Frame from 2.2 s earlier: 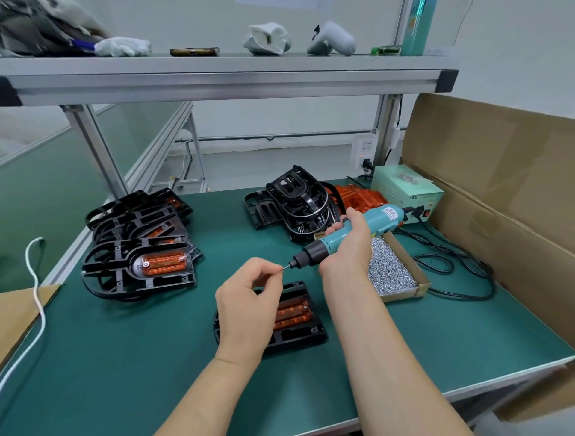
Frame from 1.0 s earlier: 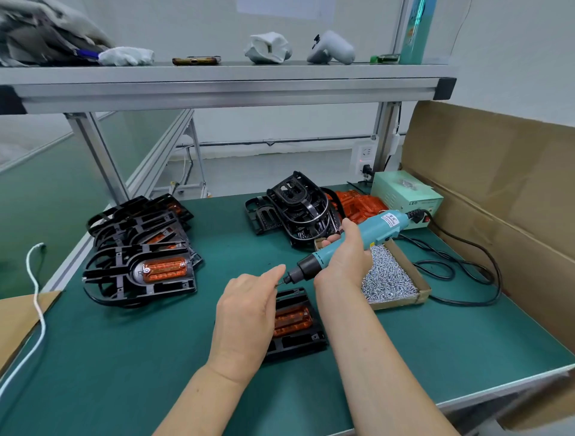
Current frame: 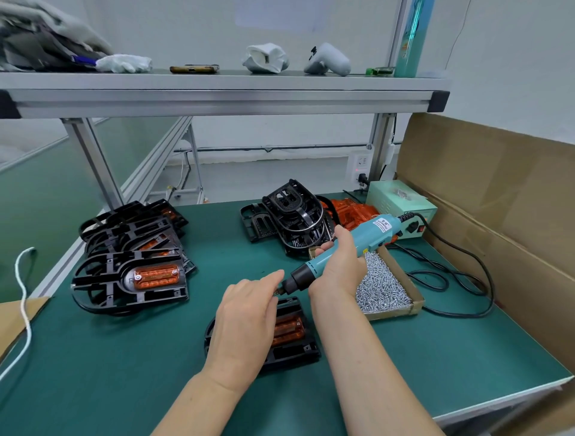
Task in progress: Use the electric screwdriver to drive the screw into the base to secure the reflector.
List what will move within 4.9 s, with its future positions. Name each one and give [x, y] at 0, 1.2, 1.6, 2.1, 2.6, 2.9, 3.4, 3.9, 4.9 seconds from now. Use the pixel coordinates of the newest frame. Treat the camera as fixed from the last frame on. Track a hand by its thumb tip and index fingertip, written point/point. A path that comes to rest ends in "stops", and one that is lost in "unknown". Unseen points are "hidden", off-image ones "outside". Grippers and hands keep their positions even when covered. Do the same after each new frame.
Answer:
teal electric screwdriver: [346, 250] [346, 249] [338, 240] [310, 226] [271, 230] [260, 232] [249, 234] [227, 241] [369, 233]
black plastic base with orange reflector: [272, 335] [272, 335] [272, 335] [264, 338] [258, 340] [258, 340] [257, 339] [258, 340] [263, 333]
left hand: [269, 304]/[279, 278] [273, 305]/[283, 279] [278, 303]/[264, 285] [271, 376]/[244, 291] [269, 372]/[246, 296] [269, 371]/[245, 296] [269, 368]/[245, 296] [270, 367]/[252, 301] [270, 367]/[245, 296]
right hand: [330, 229]/[336, 236] [330, 227]/[337, 236] [325, 219]/[330, 227] [288, 209]/[298, 217] [244, 228]/[257, 238] [234, 232]/[245, 240] [221, 239]/[237, 246] [200, 258]/[217, 259] [356, 205]/[359, 214]

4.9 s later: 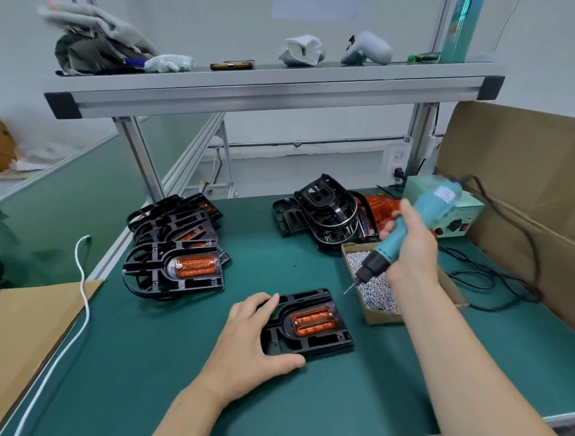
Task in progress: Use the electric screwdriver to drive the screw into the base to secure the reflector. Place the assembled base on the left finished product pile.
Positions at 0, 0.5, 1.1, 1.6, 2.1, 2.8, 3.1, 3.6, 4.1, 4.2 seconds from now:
teal electric screwdriver: [409, 230] [445, 267] [436, 272] [438, 276] [437, 276] [437, 275] [436, 274] [432, 280] [428, 282] [428, 282]
black plastic base with orange reflector: [296, 325] [295, 319] [221, 283] [182, 295] [187, 293] [182, 304] stops
black plastic base: [326, 202] [326, 202] [326, 202] [326, 202] [326, 202] [326, 202] [333, 195] [308, 181] [300, 225] [303, 232]
left hand: [304, 360]/[278, 288] [311, 353]/[288, 274] [231, 319]/[214, 257] [182, 321]/[165, 262] [183, 324]/[167, 265] [292, 257]/[292, 233] [330, 227]/[328, 219] [304, 217]/[307, 215] [264, 261]/[269, 249] [266, 270]/[273, 257]
right hand: [395, 201]/[398, 209] [443, 238]/[445, 251] [426, 242]/[455, 246] [428, 242]/[457, 245] [428, 242]/[457, 247] [429, 242]/[456, 245] [432, 243]/[464, 244] [428, 247]/[467, 240] [438, 250]/[465, 247] [439, 251]/[465, 246]

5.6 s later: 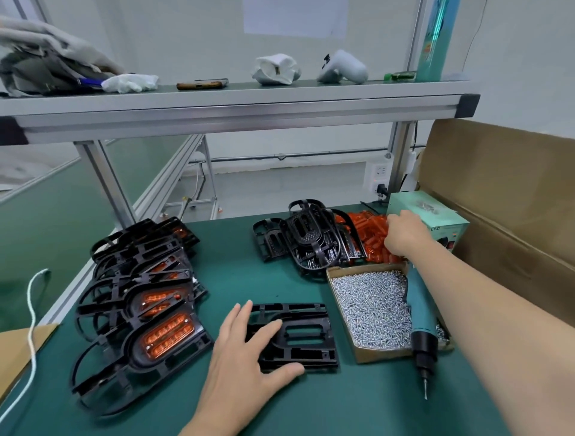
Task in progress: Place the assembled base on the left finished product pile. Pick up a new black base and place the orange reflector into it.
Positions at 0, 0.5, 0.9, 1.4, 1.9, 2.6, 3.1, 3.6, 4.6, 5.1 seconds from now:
black plastic base: [283, 338] [283, 338] [280, 341] [284, 339] [281, 349] [277, 372] [276, 378] [276, 378] [273, 368] [272, 366]
orange reflector: hidden hidden [386, 227] [382, 209] [326, 284] [301, 329] [302, 320] [288, 332] [295, 356] [295, 356]
left hand: [300, 367]/[280, 315] [300, 365]/[279, 320] [301, 363]/[279, 322] [300, 363]/[277, 321] [300, 368]/[277, 330] [265, 360]/[257, 344] [289, 325]/[283, 329] [281, 319]/[287, 319] [290, 347]/[288, 349] [290, 351]/[286, 353]
right hand: [393, 233]/[391, 221] [392, 237]/[391, 230] [397, 235]/[392, 232] [392, 218]/[390, 214] [346, 282]/[338, 281] [312, 337]/[311, 313] [309, 335]/[315, 311] [337, 343]/[317, 308] [324, 353]/[300, 345] [325, 353]/[303, 341]

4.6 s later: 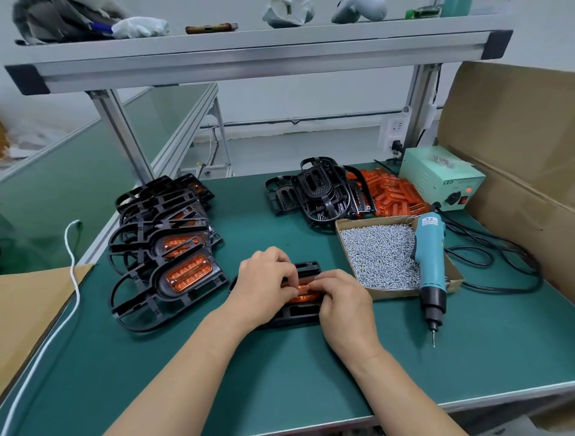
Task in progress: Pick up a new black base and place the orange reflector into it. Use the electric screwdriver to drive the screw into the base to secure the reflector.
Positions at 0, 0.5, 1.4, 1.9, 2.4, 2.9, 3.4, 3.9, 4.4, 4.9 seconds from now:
teal electric screwdriver: [431, 264] [431, 264] [428, 263] [422, 264] [454, 232] [454, 213] [432, 209] [417, 214] [404, 212] [399, 215]
orange reflector: [303, 291] [303, 292] [306, 303] stops
small silver screw: hidden hidden hidden hidden hidden hidden [335, 253] [325, 250] [319, 254] [316, 261]
left hand: [299, 287]/[297, 287] [299, 290]/[295, 291] [310, 244]/[306, 249] [374, 257]/[372, 250] [369, 246]/[372, 248] [342, 245]/[352, 239] [333, 257]/[327, 252] [327, 257]/[325, 251] [319, 260]/[317, 260] [316, 266]/[314, 268]
right hand: [331, 292]/[309, 285] [332, 292]/[311, 281] [411, 245]/[443, 230] [406, 245]/[435, 238] [436, 204]/[439, 209] [437, 185]/[448, 191] [411, 182]/[422, 188] [398, 188]/[408, 195] [386, 189]/[396, 197] [380, 190]/[390, 196]

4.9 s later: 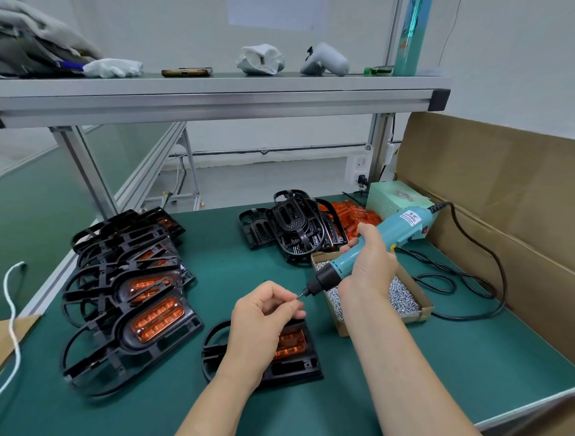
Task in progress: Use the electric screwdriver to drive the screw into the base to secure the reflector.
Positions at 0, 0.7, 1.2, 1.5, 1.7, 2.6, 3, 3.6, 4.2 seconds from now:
teal electric screwdriver: [372, 249] [364, 251] [366, 251] [370, 243] [368, 237] [320, 245] [300, 241] [301, 243] [338, 218]
small silver screw: [296, 298] [294, 299] [295, 302] [293, 307] [300, 310] hidden hidden hidden hidden
left hand: [296, 303]/[295, 306] [292, 304]/[294, 298] [298, 307]/[301, 292] [314, 328]/[288, 278] [305, 375]/[275, 298] [303, 376]/[287, 336] [304, 375]/[288, 335] [303, 376]/[289, 337] [304, 377]/[291, 345]
right hand: [353, 225]/[363, 231] [347, 228]/[355, 233] [348, 228]/[359, 233] [350, 222]/[362, 227] [345, 219]/[357, 222] [293, 238]/[302, 242] [273, 247]/[284, 252] [272, 251]/[284, 256] [301, 210]/[312, 216]

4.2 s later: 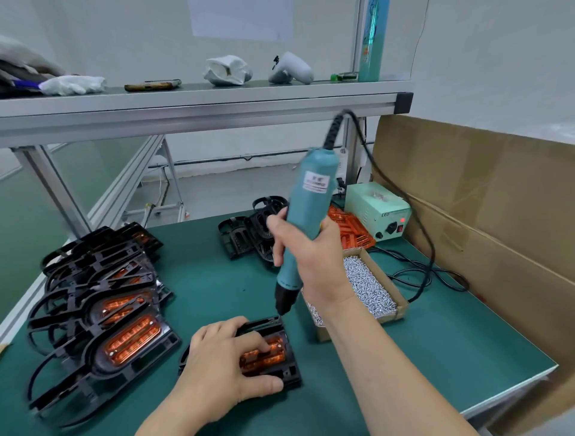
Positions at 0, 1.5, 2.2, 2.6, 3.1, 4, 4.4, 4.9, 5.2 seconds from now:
teal electric screwdriver: [305, 225] [357, 275] [355, 274] [355, 275] [354, 275] [355, 261] stops
left hand: [282, 387]/[270, 354] [315, 293]/[319, 297] [310, 288]/[326, 287] [305, 289]/[310, 290] [285, 314]/[292, 310] [273, 317]/[277, 313] [273, 316]/[276, 311] [275, 318]/[275, 314] [274, 319]/[278, 305]
right hand: [268, 220]/[279, 224] [357, 243]/[349, 255] [357, 244]/[348, 255] [355, 244]/[347, 254] [353, 244]/[345, 255] [347, 232]/[350, 241] [340, 232]/[346, 242] stops

